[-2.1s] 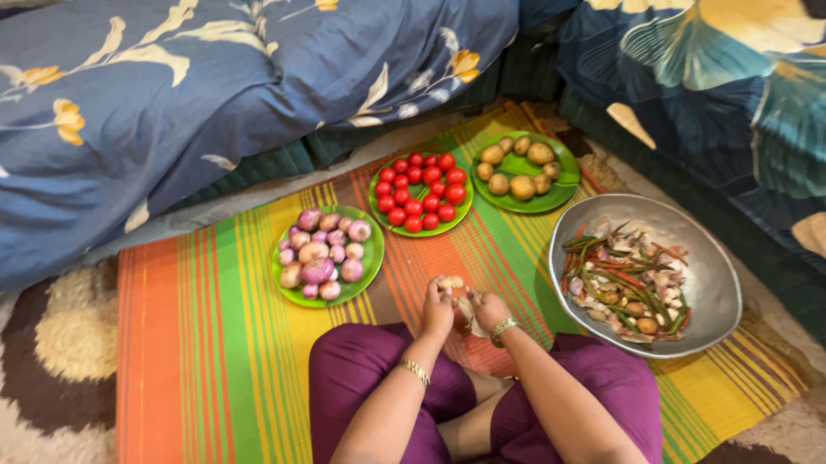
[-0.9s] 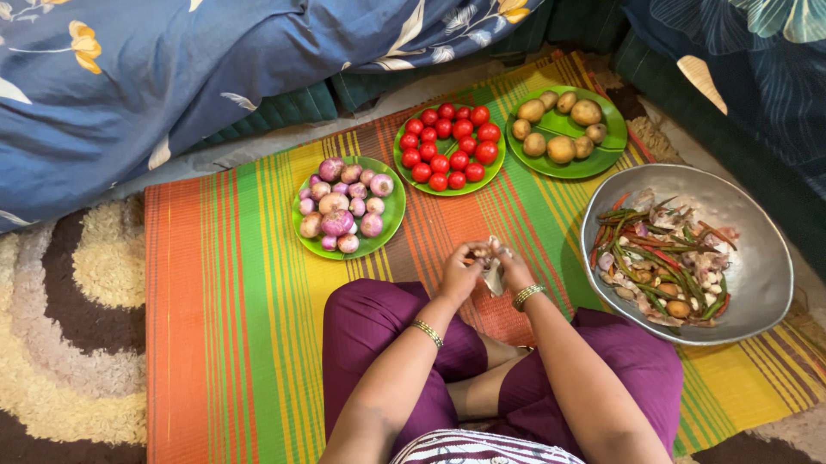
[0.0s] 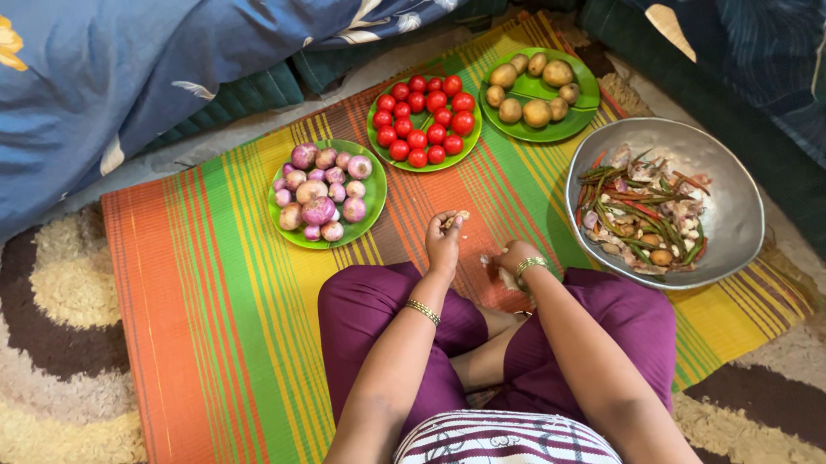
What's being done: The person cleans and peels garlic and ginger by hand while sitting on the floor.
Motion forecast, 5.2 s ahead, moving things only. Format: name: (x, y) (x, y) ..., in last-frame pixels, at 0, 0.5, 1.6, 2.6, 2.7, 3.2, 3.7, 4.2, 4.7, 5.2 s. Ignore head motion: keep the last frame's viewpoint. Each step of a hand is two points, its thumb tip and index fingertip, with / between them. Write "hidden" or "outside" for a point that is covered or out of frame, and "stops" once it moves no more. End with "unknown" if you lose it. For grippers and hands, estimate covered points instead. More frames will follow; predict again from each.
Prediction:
pale knobby ginger piece: (456, 218) (454, 217) (461, 241) (462, 234) (458, 229) (458, 225) (458, 222) (453, 229) (451, 233) (455, 238)
small off-white cloth: (506, 275) (503, 255) hidden (469, 261) (467, 259) (463, 256) (468, 255) (466, 258) stops
left hand: (459, 217)/(455, 213) (456, 216)/(452, 211) (451, 229)/(468, 247) (469, 233)/(462, 228) (464, 232)/(462, 227) (448, 226)/(454, 222) (451, 224)/(454, 219) (434, 220)/(450, 223) (435, 218)/(447, 229) (439, 222)/(450, 234)
right hand: (491, 260)/(505, 255) (506, 234)/(507, 232) (458, 237)/(463, 229) (473, 227)/(469, 219) (468, 229)/(467, 215) (459, 232)/(467, 218) (470, 228)/(469, 229) (461, 232)/(462, 223) (454, 242)/(454, 224) (468, 242)/(459, 230)

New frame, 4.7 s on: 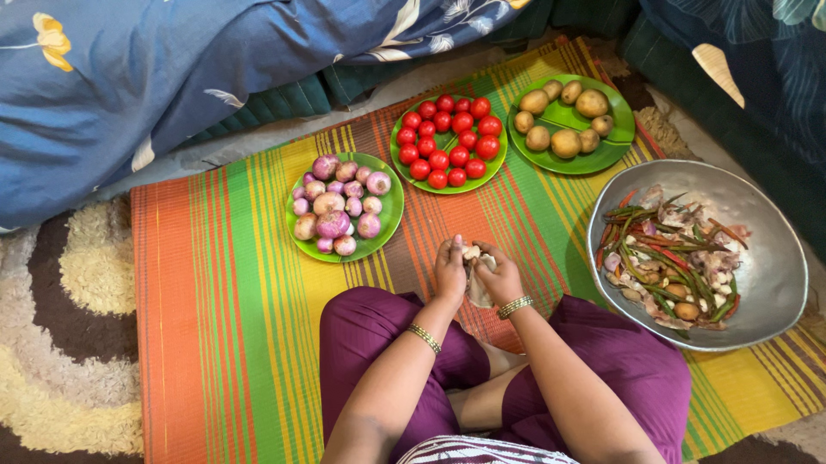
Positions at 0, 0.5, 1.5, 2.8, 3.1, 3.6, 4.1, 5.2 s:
pale knobby ginger piece: (471, 253) (475, 258) (467, 258) (479, 247) (476, 248) (479, 254) (489, 250) (480, 258)
small off-white cloth: (480, 284) (485, 285) (480, 287) (489, 264) (487, 266) (489, 273) stops
left hand: (456, 236)/(468, 248) (459, 240)/(470, 253) (446, 239)/(462, 251) (481, 249)/(477, 238) (477, 247)/(475, 235) (485, 260)/(483, 246) (478, 247)/(480, 246) (482, 263)/(475, 258)
right hand: (473, 261)/(475, 243) (488, 263)/(480, 250) (475, 265)/(472, 253) (496, 253)/(497, 236) (493, 255)/(490, 238) (487, 248)/(492, 251) (501, 241)/(496, 245) (486, 245)/(490, 253)

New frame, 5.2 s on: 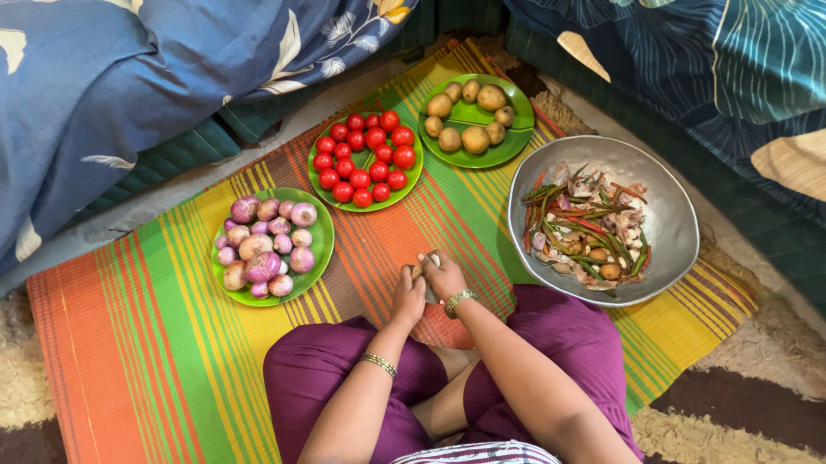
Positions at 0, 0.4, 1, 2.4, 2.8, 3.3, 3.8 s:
pale knobby ginger piece: (418, 269) (418, 272) hidden (411, 254) stops
left hand: (421, 274)/(414, 269) (425, 274)/(419, 274) (423, 274)/(430, 286) (408, 258)/(414, 253) (402, 257)/(402, 250) stops

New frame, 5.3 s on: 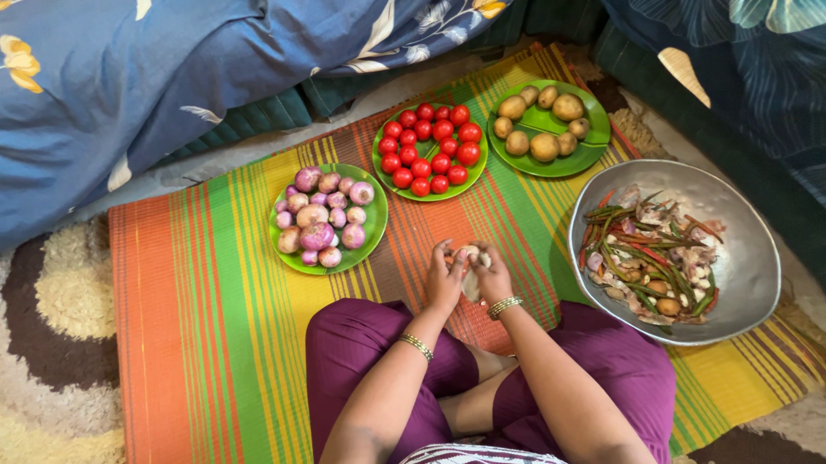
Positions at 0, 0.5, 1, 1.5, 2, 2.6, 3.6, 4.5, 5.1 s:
pale knobby ginger piece: (466, 253) (444, 251) (448, 261) (440, 248) stops
small off-white cloth: (472, 281) (498, 266) (621, 263) (609, 284) (607, 284) (611, 264) (503, 296) stops
small brown ginger piece: hidden hidden hidden hidden hidden hidden (476, 279) (477, 279) (469, 244)
left hand: (463, 251)/(451, 243) (447, 257)/(444, 250) (454, 265)/(454, 258) (456, 272)/(457, 266) (461, 271)/(459, 263) (465, 272)/(462, 263) (475, 255)/(481, 276) (470, 258)/(480, 278) (467, 263)/(467, 271)
right hand: (470, 256)/(473, 245) (506, 237)/(508, 237) (622, 241)/(618, 232) (598, 268)/(612, 267) (596, 259)/(616, 267) (620, 238)/(644, 231) (483, 263)/(491, 266) (482, 268)/(488, 274) (479, 271)/(494, 275)

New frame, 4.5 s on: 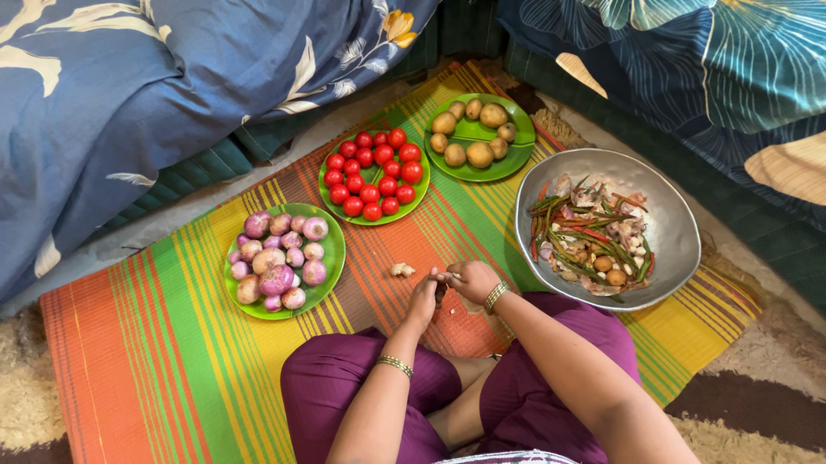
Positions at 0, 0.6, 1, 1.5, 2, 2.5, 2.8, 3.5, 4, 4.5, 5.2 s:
small off-white cloth: (471, 303) (474, 303) (457, 278) (455, 300) (450, 308) (524, 234) (532, 235) (551, 236) (565, 237) (471, 301) (469, 303)
small brown ginger piece: (441, 287) (428, 256) (432, 258) (433, 258) (420, 261) stops
dark brown ginger piece: hidden hidden hidden hidden hidden hidden hidden hidden hidden (442, 288) (426, 278)
left hand: (432, 268)/(445, 286) (429, 274)/(431, 282) (423, 279)/(411, 271) (412, 271)/(407, 267) (415, 273)/(403, 266) (418, 267)/(406, 262) (418, 269)/(393, 261) (413, 268)/(392, 259) (418, 268)/(403, 258) (440, 269)/(445, 282) (411, 266)/(421, 264)
right hand: (444, 276)/(451, 281) (442, 279)/(456, 281) (453, 283)/(454, 267) (447, 286)/(435, 260) (437, 291)/(423, 270) (520, 210)/(519, 196) (573, 230)/(585, 226) (560, 228)/(587, 233) (573, 206)/(586, 209) (450, 270)/(456, 266) (444, 268)/(457, 277)

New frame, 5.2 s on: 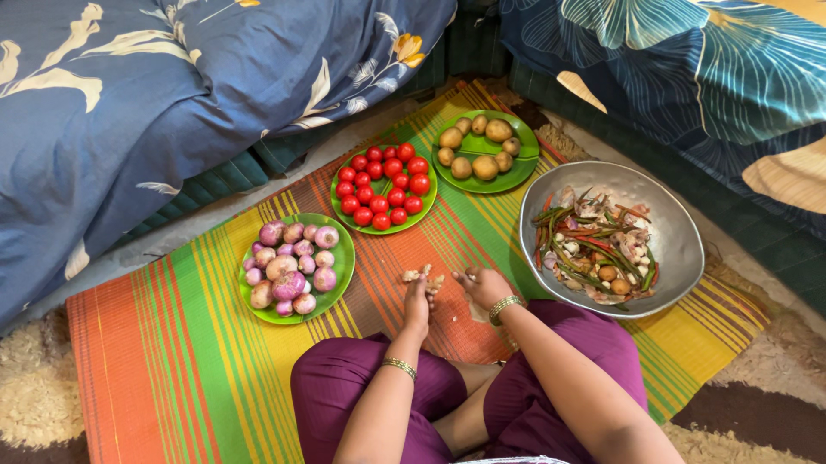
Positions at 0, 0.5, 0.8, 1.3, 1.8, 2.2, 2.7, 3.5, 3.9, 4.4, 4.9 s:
dark brown ginger piece: (435, 286) (439, 278) (447, 288) (452, 293) (451, 293) (447, 292) (447, 286) (434, 274) (446, 281) stops
left hand: (421, 274)/(430, 272) (423, 276)/(434, 279) (445, 282)/(448, 285) (448, 286)/(453, 288) (448, 286)/(452, 289) (443, 284)/(448, 287) (443, 282)/(447, 281) (438, 275)/(433, 268) (456, 286)/(449, 275) (446, 290)/(446, 275) (447, 291)/(450, 274)
right hand: (453, 276)/(465, 285) (450, 278)/(456, 289) (451, 279)/(458, 284) (452, 282)/(460, 282) (453, 281)/(458, 280) (455, 286)/(456, 280) (460, 274)/(460, 273) (462, 269)/(464, 265) (456, 281)/(460, 277) (457, 282)/(455, 278) (459, 282)/(462, 277)

